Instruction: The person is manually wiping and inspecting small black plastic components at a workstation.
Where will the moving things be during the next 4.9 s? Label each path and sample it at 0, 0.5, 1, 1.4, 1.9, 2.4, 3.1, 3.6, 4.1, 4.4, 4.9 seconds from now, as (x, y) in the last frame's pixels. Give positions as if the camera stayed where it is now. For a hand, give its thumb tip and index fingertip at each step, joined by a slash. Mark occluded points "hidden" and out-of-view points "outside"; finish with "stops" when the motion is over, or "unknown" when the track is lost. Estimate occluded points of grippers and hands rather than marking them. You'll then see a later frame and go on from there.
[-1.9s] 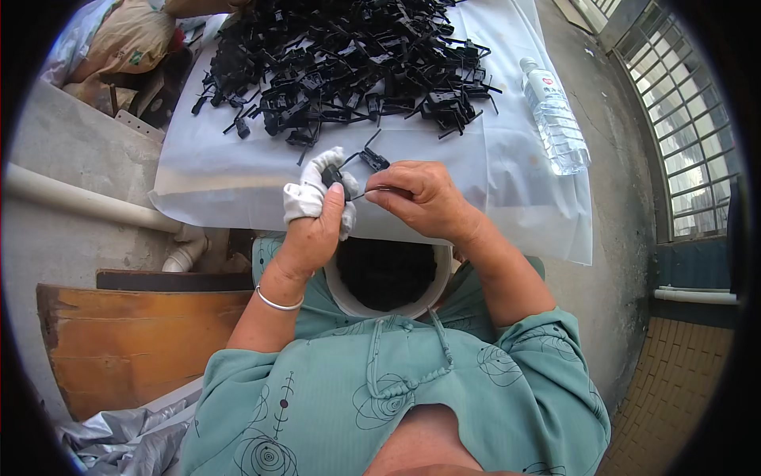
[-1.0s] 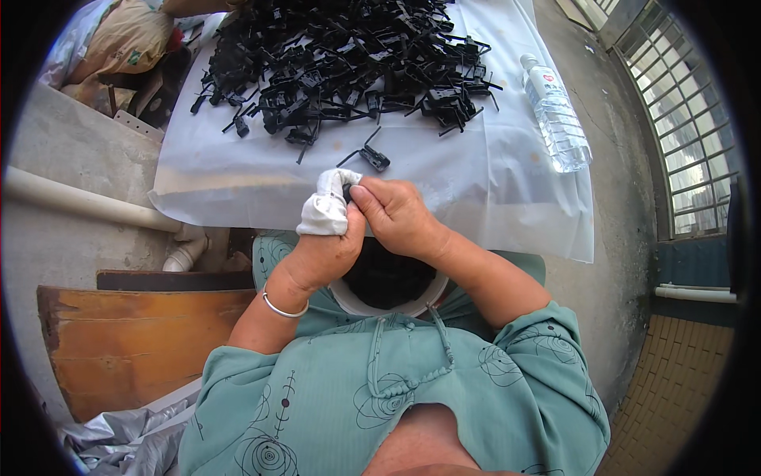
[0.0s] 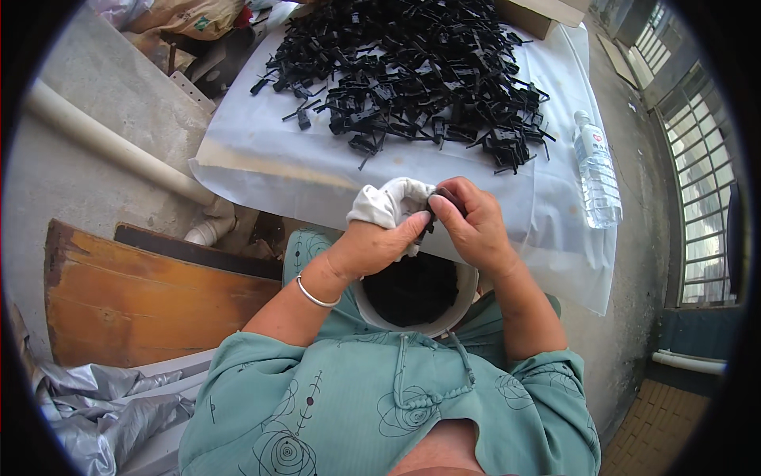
black plastic component: (435, 207) (426, 218) (416, 206) (401, 185) (418, 201) hidden hidden hidden hidden hidden hidden
black plastic component: hidden hidden hidden hidden hidden hidden (434, 172) (431, 191) (427, 201) (409, 182) (426, 204)
small thin trimming knife: (449, 198) (442, 200) (441, 206) (441, 210) hidden hidden (448, 207) (446, 199) (448, 205) (449, 207) hidden
left hand: (430, 222)/(432, 202) (420, 215)/(426, 195) (419, 215)/(420, 188) (402, 194)/(406, 168) (417, 213)/(426, 191) (421, 248)/(439, 215) (436, 184)/(426, 157) (428, 207)/(429, 185) (432, 215)/(431, 187) (418, 192)/(421, 172) (430, 213)/(441, 196)
right hand: (433, 202)/(434, 198) (423, 205)/(439, 206) (421, 201)/(424, 216) (431, 215)/(434, 208) (427, 213)/(433, 222) (515, 147)/(521, 150) (442, 206)/(451, 210) (450, 200)/(454, 210) (435, 200)/(435, 214) (446, 213)/(449, 197) (436, 208)/(443, 218)

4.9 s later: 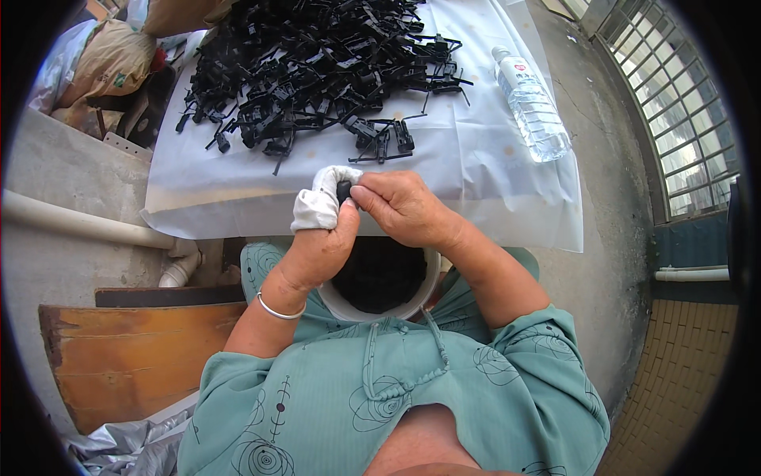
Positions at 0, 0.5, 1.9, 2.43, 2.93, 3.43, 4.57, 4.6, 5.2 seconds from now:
black plastic component: (403, 137) (403, 130) (352, 184) (344, 185) (323, 178) (334, 191) hidden hidden hidden
black plastic component: (360, 129) (360, 129) (360, 129) (360, 129) (360, 129) (360, 129) (332, 171) (337, 168) (338, 181)
left hand: (350, 198)/(357, 178) (354, 215)/(354, 179) (349, 198)/(348, 174) (347, 200)/(346, 177) (334, 190)/(329, 165) (343, 205)/(349, 182) (332, 165)/(333, 148) (334, 165)/(336, 149) (343, 190)/(339, 165)
right hand: (354, 191)/(368, 199) (401, 136)/(417, 139) (347, 223)/(350, 213) (355, 190)/(364, 202) (362, 191)/(366, 192) (356, 193)/(365, 196) (346, 191)/(352, 178) (343, 195)/(350, 182) (347, 180)/(355, 194)

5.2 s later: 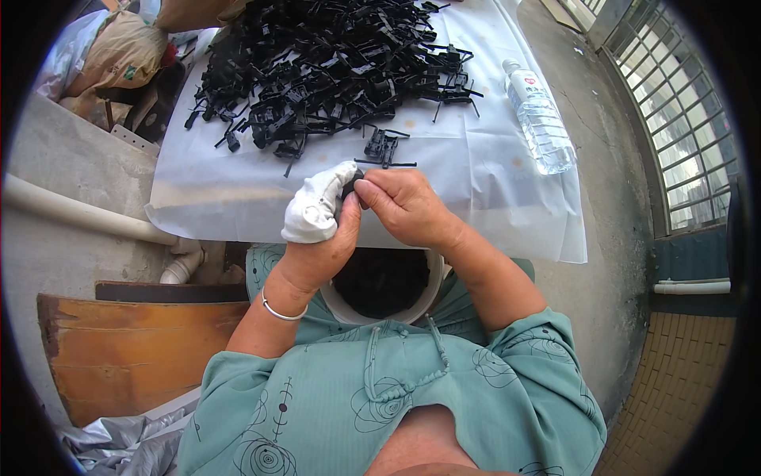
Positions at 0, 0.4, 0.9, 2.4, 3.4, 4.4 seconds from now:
black plastic component: (375, 145) (375, 145) (375, 145) (375, 145) (373, 181) (336, 176)
small thin trimming knife: hidden hidden hidden hidden (396, 183) (381, 191)
left hand: (355, 195)/(353, 169) (348, 201)/(348, 178) (346, 204)/(343, 181) (351, 204)/(356, 183) (365, 187)/(371, 173) (346, 183)/(348, 159)
right hand: (359, 184)/(366, 199) (350, 188)/(354, 207) (349, 191)/(355, 210) (357, 202)/(366, 213) (376, 191)/(386, 191) (380, 198)/(382, 191)

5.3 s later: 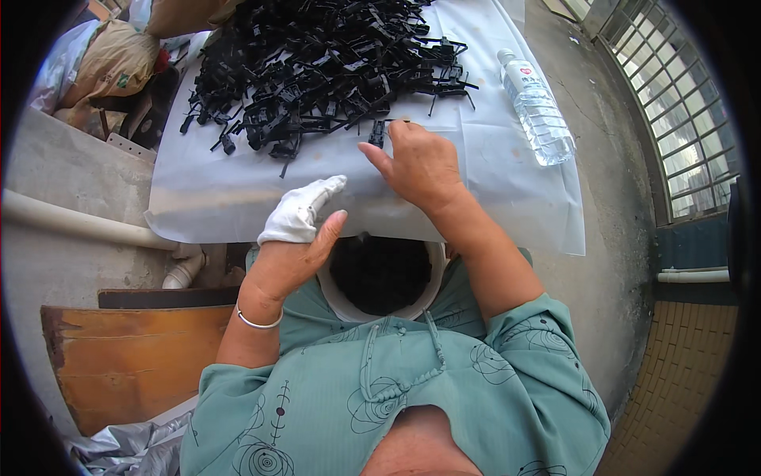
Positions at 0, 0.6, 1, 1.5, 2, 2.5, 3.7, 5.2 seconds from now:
black plastic component: (378, 133) (374, 198) (361, 197) (347, 196) (322, 180) (337, 192) hidden hidden
black plastic component: hidden hidden hidden hidden hidden hidden (364, 165) (355, 187)
small thin trimming knife: (378, 181) (379, 177) (373, 204) (369, 198) (366, 194) (363, 189) (385, 168) hidden
left hand: (341, 216)/(339, 183) (354, 204)/(361, 175) (349, 193)/(354, 170) (353, 203)/(348, 175) (331, 187)/(327, 163) (346, 199)/(352, 176) (358, 175)/(354, 154) (359, 196)/(356, 167)
right hand: (370, 143)/(398, 144) (362, 208)/(368, 188) (350, 206)/(360, 195) (354, 192)/(361, 207) (366, 198)/(371, 191) (357, 199)/(364, 203) (370, 169)/(368, 153) (360, 184)/(359, 201)

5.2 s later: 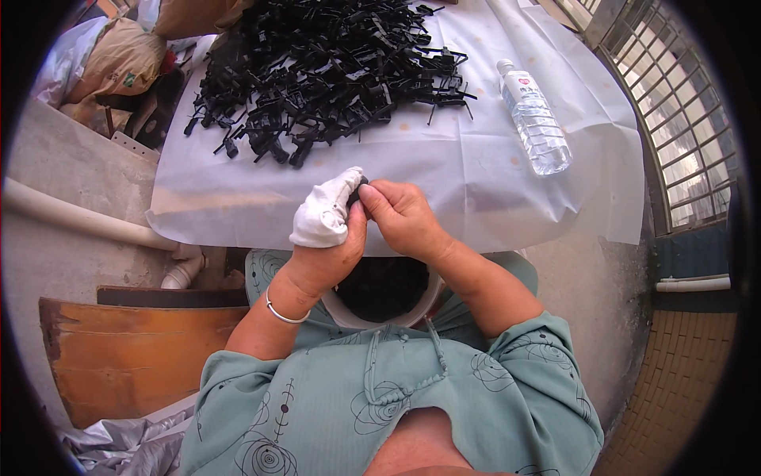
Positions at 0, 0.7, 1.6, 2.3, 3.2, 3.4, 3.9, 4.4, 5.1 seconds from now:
black plastic component: (356, 194) (352, 187) (358, 161) (367, 162) hidden hidden hidden hidden hidden
bunch of black plastic components: hidden hidden hidden (369, 62) (368, 68) (380, 120) (360, 141) stops
left hand: (360, 203)/(358, 174) (352, 203)/(352, 171) (371, 174)/(363, 139) (373, 174)/(383, 154) (341, 57)/(373, 46) (351, 95)/(387, 86) (335, 48)/(357, 42) (365, 272)/(379, 244) (378, 223)/(375, 200)
right hand: (361, 192)/(359, 208) (357, 179)/(356, 207) (385, 165)/(384, 173) (388, 168)/(394, 181) (389, 191)/(403, 202) (411, 166)/(422, 179) (413, 180)/(419, 172) (416, 170)/(418, 165) (389, 240)/(393, 235)

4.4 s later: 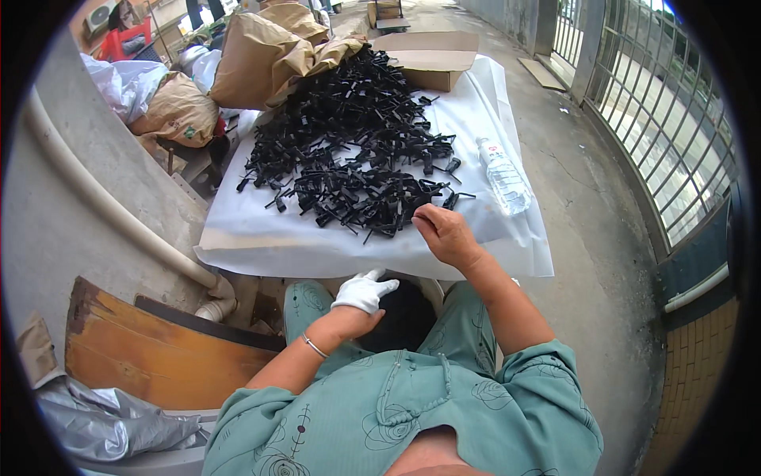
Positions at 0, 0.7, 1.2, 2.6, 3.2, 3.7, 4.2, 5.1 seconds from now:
black plastic component: hidden (390, 249) (395, 256) (368, 266) (373, 269) (384, 274) (389, 274) hidden
left hand: (381, 306)/(392, 283) (390, 258)/(389, 243) (390, 272)/(391, 256) (364, 268)/(372, 245) (377, 280)/(385, 260) (384, 281)/(387, 265) (392, 285)/(396, 268) (409, 250)/(407, 235)
right hand: (416, 220)/(418, 217) (398, 269)/(401, 264) (393, 265)/(398, 272) (383, 275)/(385, 269) (385, 270)/(392, 276) (385, 277)/(387, 289) (391, 276)/(396, 289) (437, 263)/(434, 257)

